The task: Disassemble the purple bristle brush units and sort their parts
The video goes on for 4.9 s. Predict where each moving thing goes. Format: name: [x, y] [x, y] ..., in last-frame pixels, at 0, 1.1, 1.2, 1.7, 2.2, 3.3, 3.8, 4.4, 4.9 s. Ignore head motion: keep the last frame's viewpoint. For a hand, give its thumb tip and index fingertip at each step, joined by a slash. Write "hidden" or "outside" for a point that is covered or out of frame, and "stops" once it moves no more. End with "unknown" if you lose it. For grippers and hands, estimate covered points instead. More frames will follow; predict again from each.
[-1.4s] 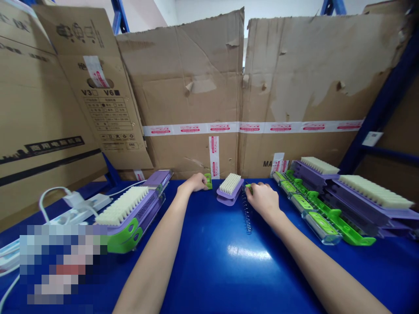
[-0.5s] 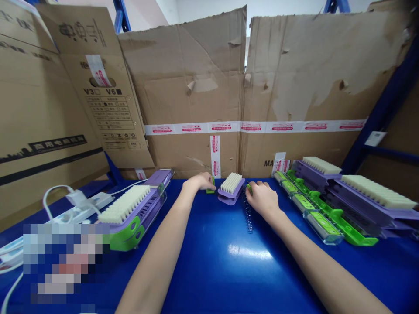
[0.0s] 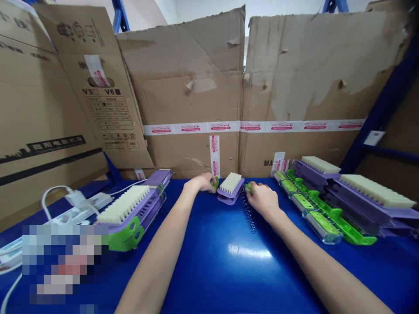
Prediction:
green plastic end cap: [215, 183] [205, 181] [199, 181] [196, 178] [185, 176] [178, 174] stops
left hand: [213, 194]/[215, 186] [199, 187]/[201, 182] [195, 187]/[196, 181] [197, 186]/[197, 183] [184, 181]/[184, 180] [183, 182]/[182, 182] [184, 182]/[181, 180] [197, 168]/[197, 167] [237, 180]/[237, 178]
right hand: [249, 190]/[252, 188] [249, 189]/[252, 184] [249, 189]/[253, 184] [249, 189]/[252, 184] [249, 189]/[253, 183] [249, 189]/[253, 186] [249, 189]/[253, 186] [244, 209]/[240, 200] [234, 190]/[235, 173]

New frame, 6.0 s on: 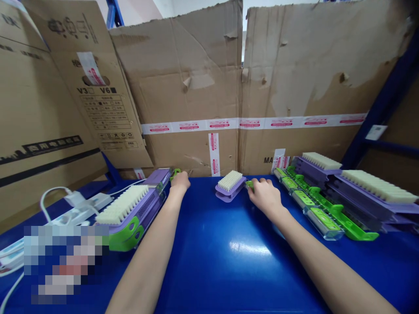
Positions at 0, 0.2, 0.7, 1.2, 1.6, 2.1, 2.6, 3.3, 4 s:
small clear and green reservoir: [250, 184] [250, 185] [249, 185] [249, 180] [249, 180] [248, 180] [247, 175] [207, 187] hidden
left hand: [185, 183]/[186, 179] [183, 183]/[185, 180] [181, 179]/[184, 178] [182, 178]/[184, 178] [180, 180]/[183, 178] [184, 180]/[183, 177] [195, 168]/[191, 171] [209, 182]/[205, 185] [205, 189]/[206, 185]
right hand: [251, 187]/[254, 185] [251, 189]/[254, 187] [249, 186]/[252, 181] [248, 182]/[252, 174] [247, 182]/[252, 174] [247, 182]/[252, 174] [244, 179]/[248, 168] [217, 203]/[217, 186] [223, 200]/[218, 186]

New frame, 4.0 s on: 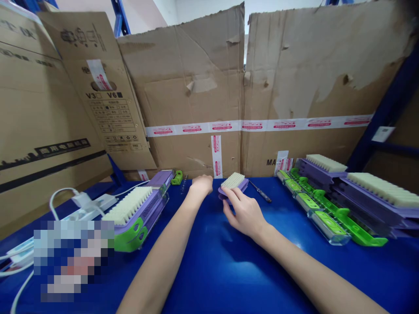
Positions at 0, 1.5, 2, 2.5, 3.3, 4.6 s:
purple bristle brush body: [233, 186] [231, 188] [231, 188] [231, 187] [231, 188] [235, 199]
purple brush with green end: [160, 180] [159, 178] [165, 177] [182, 179] [214, 184] [209, 179]
left hand: [208, 191]/[209, 186] [182, 168]/[174, 163] [177, 173]/[166, 172] unknown
right hand: [226, 202]/[221, 188] [237, 191]/[234, 181] [237, 191]/[234, 182] [238, 190]/[236, 180] [243, 187]/[241, 176] [240, 189]/[240, 182]

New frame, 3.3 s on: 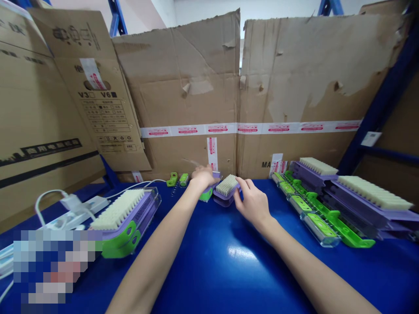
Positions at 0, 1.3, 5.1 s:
purple bristle brush body: [226, 190] [230, 201] hidden
left hand: [221, 181]/[211, 172] [227, 189]/[227, 195] [181, 167]/[173, 163]
right hand: [237, 189]/[235, 179] [235, 192]/[235, 185] [249, 188]/[251, 187]

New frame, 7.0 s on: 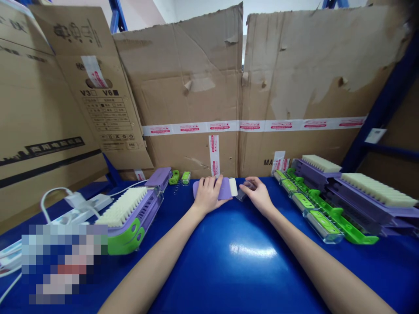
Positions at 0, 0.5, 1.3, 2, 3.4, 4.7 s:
purple brush with green end: [215, 189] [212, 187] [213, 190] [206, 188] [205, 186] [205, 182]
clear plastic cover: [244, 191] [238, 193] stops
small black screwdriver: [250, 185] [250, 185] [250, 185] [250, 185] [241, 184] [241, 189]
left hand: [231, 199]/[222, 176] [228, 195]/[218, 174] [229, 199]/[223, 177] [219, 192]/[217, 176] [217, 195]/[222, 181] [217, 191]/[226, 184]
right hand: [241, 185]/[244, 179] [239, 192]/[241, 180] [231, 199]/[228, 179] [256, 189]/[253, 180] [244, 182]/[242, 184] [240, 191]/[233, 188]

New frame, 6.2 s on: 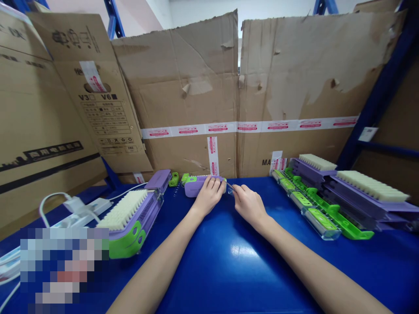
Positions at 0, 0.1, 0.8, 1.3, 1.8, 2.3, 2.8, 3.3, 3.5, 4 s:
purple brush with green end: [204, 186] [204, 186] [204, 183] [215, 181] stops
small black screwdriver: [232, 188] [232, 187] [234, 187] [241, 189] [239, 189] [232, 188] [231, 188] [225, 190] stops
left hand: [220, 190]/[225, 181] [220, 190]/[225, 181] [214, 193]/[224, 180] [213, 194]/[227, 185] [214, 194]/[225, 184] [220, 196]/[221, 182] [214, 193]/[224, 183] [223, 195]/[217, 184] [220, 191]/[212, 184] [218, 191]/[213, 189]
right hand: [235, 192]/[232, 189] [235, 192]/[232, 189] [238, 191]/[233, 189] [242, 192]/[235, 190] [240, 192]/[234, 191] [236, 192]/[231, 189] [236, 192]/[231, 191] [231, 194]/[226, 192] [228, 195]/[224, 194] [229, 197]/[225, 196]

